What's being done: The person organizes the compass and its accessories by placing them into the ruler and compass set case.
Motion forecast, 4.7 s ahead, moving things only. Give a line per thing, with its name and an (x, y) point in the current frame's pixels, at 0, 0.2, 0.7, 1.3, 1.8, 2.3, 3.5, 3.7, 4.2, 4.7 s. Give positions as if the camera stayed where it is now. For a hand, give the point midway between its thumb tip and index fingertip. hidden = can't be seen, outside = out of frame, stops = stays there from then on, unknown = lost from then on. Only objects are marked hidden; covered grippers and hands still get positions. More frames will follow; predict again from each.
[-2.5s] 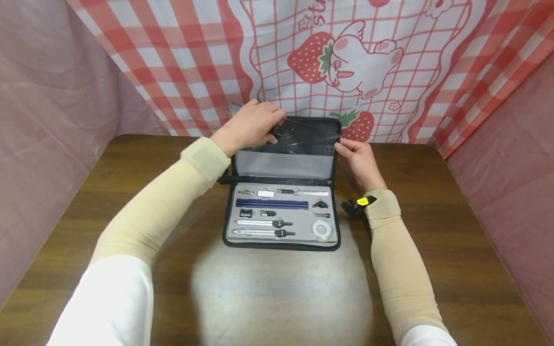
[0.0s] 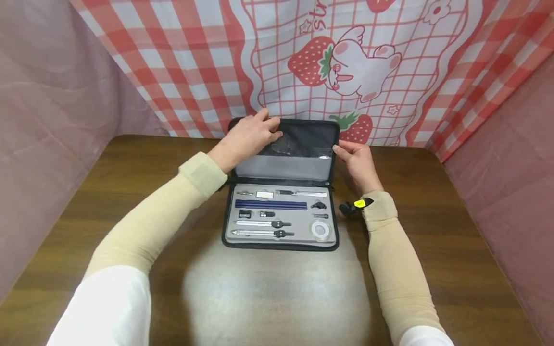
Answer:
black zippered compass set case: (283, 185) (283, 184) (283, 185) (283, 190) (286, 186) (286, 185) (283, 203) (283, 207) (283, 213) (285, 212)
left hand: (285, 138) (288, 150) (284, 154) (280, 159) (257, 128) (253, 133) (245, 175) (241, 198) (242, 233) (250, 235)
right hand: (339, 144) (338, 143) (339, 144) (336, 147) (343, 145) (342, 143) (335, 172) (335, 195) (329, 234) (329, 234)

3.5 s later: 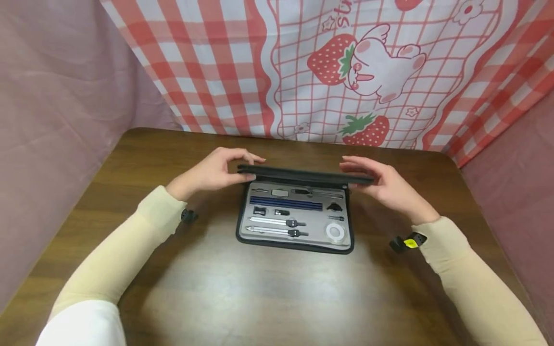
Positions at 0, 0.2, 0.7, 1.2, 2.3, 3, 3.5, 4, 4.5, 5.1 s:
left hand: (260, 174) (255, 196) (255, 232) (263, 234) (278, 226) stops
right hand: (352, 174) (350, 197) (343, 237) (342, 236) (350, 183) (355, 183) (359, 190) (362, 205) (362, 214) (361, 212)

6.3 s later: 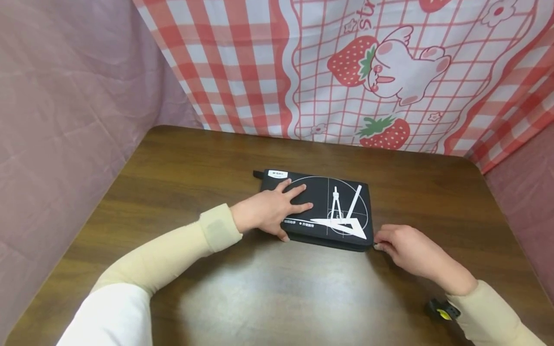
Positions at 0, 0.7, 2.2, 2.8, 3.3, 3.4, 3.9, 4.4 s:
left hand: (306, 222) (307, 222) (299, 235) (301, 243) (306, 241) (305, 242) (288, 237) (255, 230)
right hand: (379, 247) (357, 255) (318, 230) stops

